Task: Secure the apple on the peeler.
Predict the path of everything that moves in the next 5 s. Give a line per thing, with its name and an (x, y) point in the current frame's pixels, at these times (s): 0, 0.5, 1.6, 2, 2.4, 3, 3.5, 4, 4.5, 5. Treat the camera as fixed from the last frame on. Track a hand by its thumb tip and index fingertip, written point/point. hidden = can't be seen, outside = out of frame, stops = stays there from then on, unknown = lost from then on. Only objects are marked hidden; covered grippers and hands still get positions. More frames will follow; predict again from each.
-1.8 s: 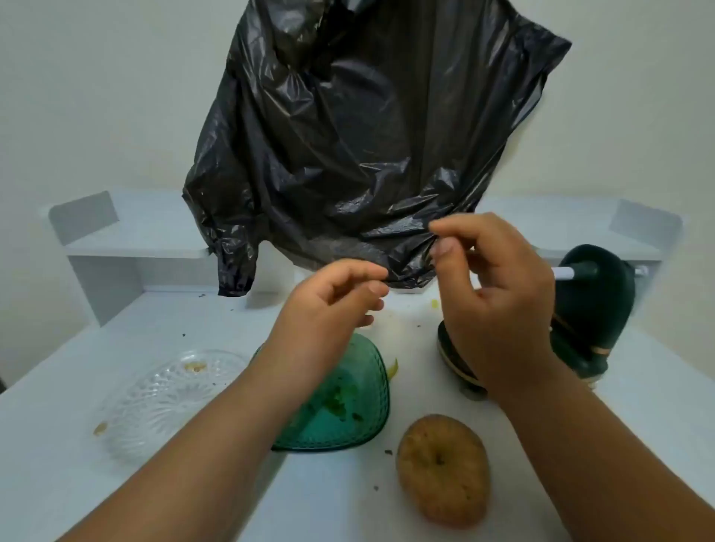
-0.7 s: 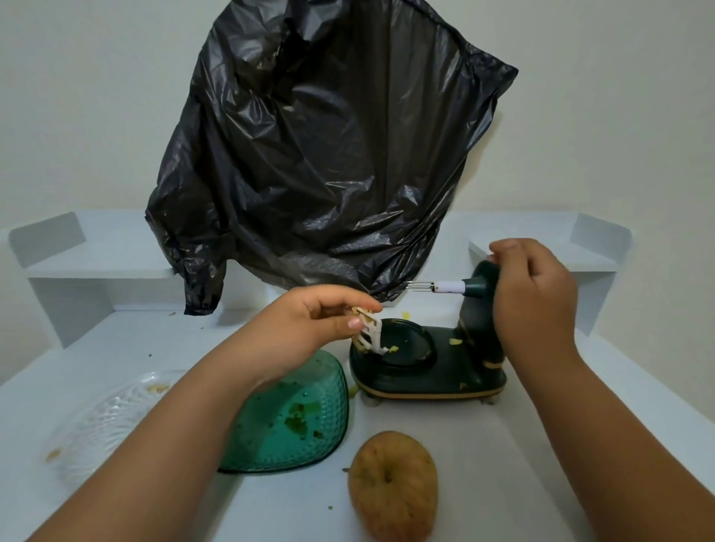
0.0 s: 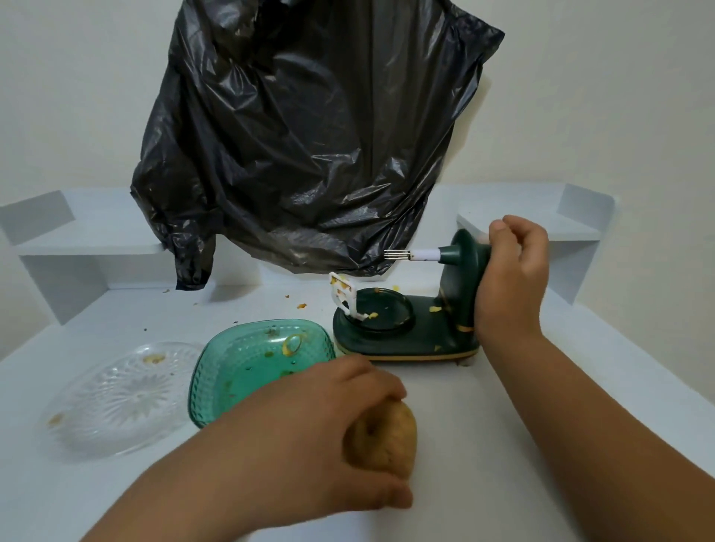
red-yellow apple: (382, 440) (339, 252) (347, 263) (351, 260) (349, 257) (345, 253) (358, 254) (368, 255) (379, 255) (378, 256)
dark green hand-crank peeler: (430, 318) (420, 316) (412, 314) (412, 312) (411, 311) (412, 311) (413, 312) (416, 312) (420, 310) (414, 314)
left hand: (420, 516)/(420, 383) (335, 247)/(337, 219) (361, 241)/(367, 238) (359, 268)/(357, 236) (356, 263)/(352, 234) (352, 257)/(349, 230) (371, 259)/(361, 227) (389, 260)/(371, 236) (401, 267)/(381, 241) (384, 258)/(370, 235)
right hand: (498, 224)/(498, 218) (449, 251)/(455, 225) stops

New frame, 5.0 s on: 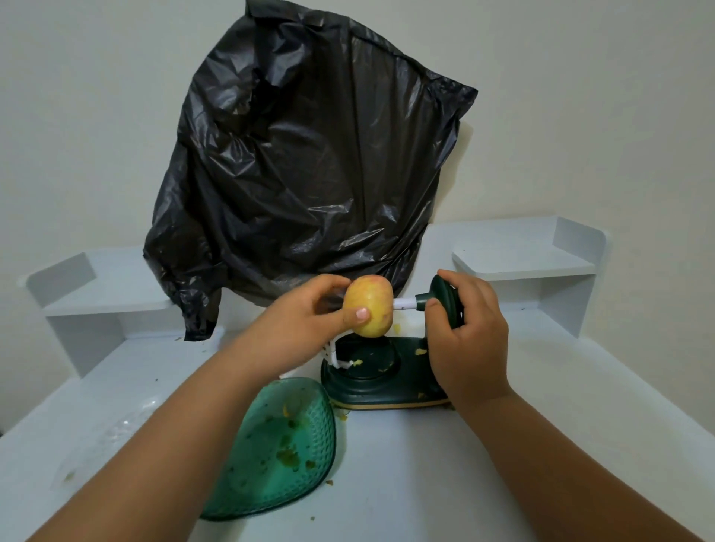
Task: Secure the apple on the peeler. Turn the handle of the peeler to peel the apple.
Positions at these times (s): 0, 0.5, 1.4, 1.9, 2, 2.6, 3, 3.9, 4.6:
dark green hand-crank peeler: (404, 363) (403, 368) (404, 369) (411, 363) (409, 362) (409, 363) (409, 364) (409, 364) (427, 340)
green square dish: (271, 447) (253, 403) (253, 403) (253, 403) (253, 403) (234, 393) (214, 392) stops
clear patterned plate: (112, 441) (112, 441) (107, 436) (76, 460) (76, 460) (76, 460) (112, 410) (120, 398) (120, 398)
left hand: (371, 310)/(359, 286) (295, 461)/(288, 470) (186, 438)/(158, 420) (424, 469)/(424, 444) (399, 446)/(392, 433) (231, 431)/(237, 419) (111, 464)/(144, 427) (219, 417)/(215, 400) (429, 414)/(418, 365)
right hand: (437, 301)/(439, 273) (432, 311)/(437, 274) (434, 311)/(437, 275) (464, 284)/(476, 256) (458, 286)/(468, 262) (450, 289)/(444, 284) (451, 289)/(442, 287) (457, 286)/(454, 276) (452, 304)/(436, 317)

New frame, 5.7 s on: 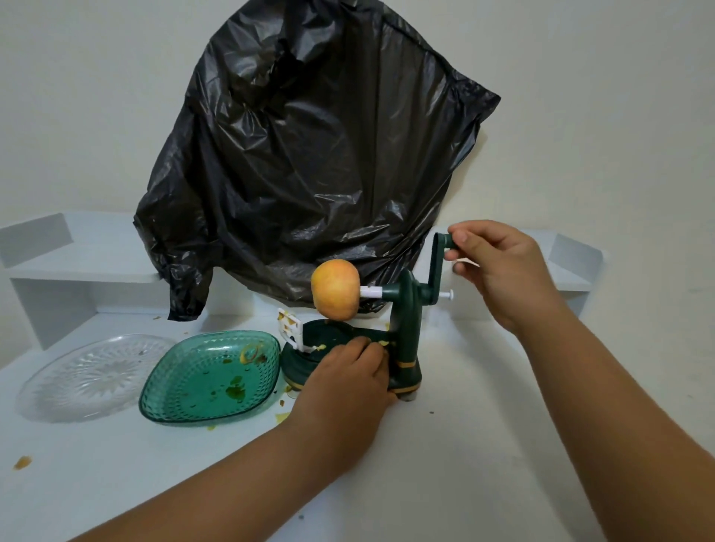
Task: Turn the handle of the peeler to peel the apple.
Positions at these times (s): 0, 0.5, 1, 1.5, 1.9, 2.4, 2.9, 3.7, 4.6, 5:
left hand: (392, 397)/(383, 362) (382, 413)/(377, 377) (372, 396)/(375, 370) (372, 404)/(375, 373) (379, 381)/(386, 343) (375, 393)/(378, 361) (373, 380)/(386, 342) (373, 386)/(385, 343) (374, 382)/(382, 345) (375, 381)/(383, 347)
right hand: (455, 236)/(448, 232) (441, 358)/(440, 344) (457, 240)/(453, 241) (422, 350)/(417, 354) (439, 305)/(433, 279) (441, 356)/(443, 356) (453, 243)/(447, 235) (458, 260)/(453, 288) (460, 274)/(455, 303) (447, 247)/(440, 238)

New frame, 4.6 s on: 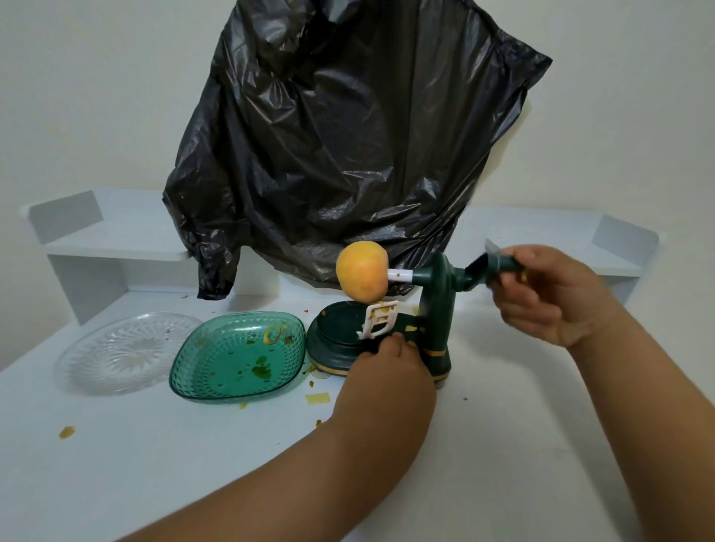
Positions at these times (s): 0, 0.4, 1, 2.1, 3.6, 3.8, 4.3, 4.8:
left hand: (406, 365)/(414, 328) (407, 365)/(414, 330) (412, 370)/(416, 329) (406, 365)/(412, 327) (409, 365)/(415, 328) (407, 366)/(413, 328) (405, 373)/(407, 341) (409, 367)/(408, 335)
right hand: (508, 253)/(500, 284) (487, 226)/(480, 216) (502, 322)/(489, 331) (474, 272)/(456, 264) (494, 192)/(484, 240) (466, 230)/(463, 248) (469, 319)/(472, 343) (500, 224)/(501, 251)

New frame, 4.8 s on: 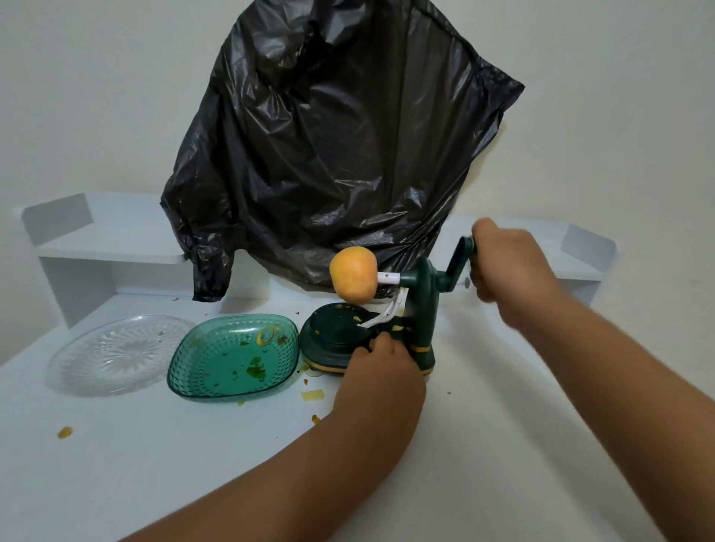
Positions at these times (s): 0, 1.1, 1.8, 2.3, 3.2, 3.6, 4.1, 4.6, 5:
right hand: (481, 233)/(482, 257) (457, 224)/(459, 242) (469, 306)/(485, 328) (466, 221)/(467, 238) (452, 325)/(457, 344) (480, 272)/(482, 291) (453, 247)/(445, 260) (451, 309)/(452, 332) (465, 319)/(473, 341)

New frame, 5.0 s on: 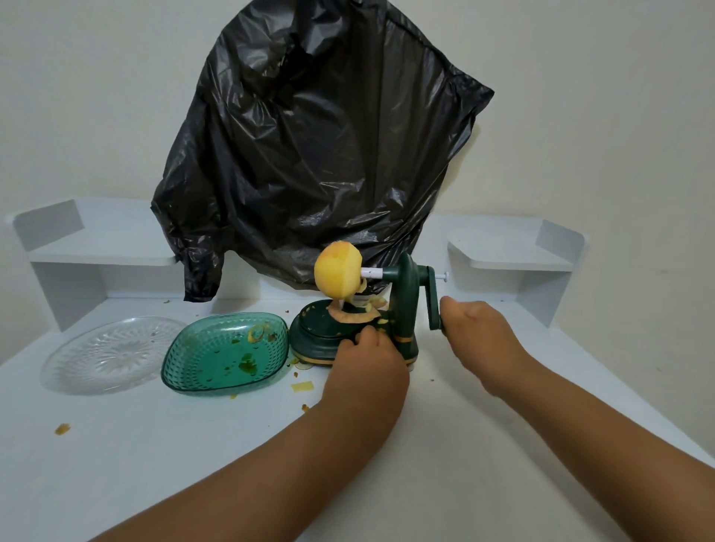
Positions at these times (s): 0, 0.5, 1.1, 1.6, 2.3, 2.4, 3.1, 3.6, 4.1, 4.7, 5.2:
right hand: (445, 310)/(452, 330) (444, 210)/(445, 235) (434, 315)/(432, 309) (456, 282)/(468, 323) (440, 218)/(441, 239) (434, 228)/(429, 246) (442, 321)/(434, 318) (464, 232)/(465, 279) (427, 258)/(426, 271) (453, 291)/(460, 326) (433, 223)/(431, 244)

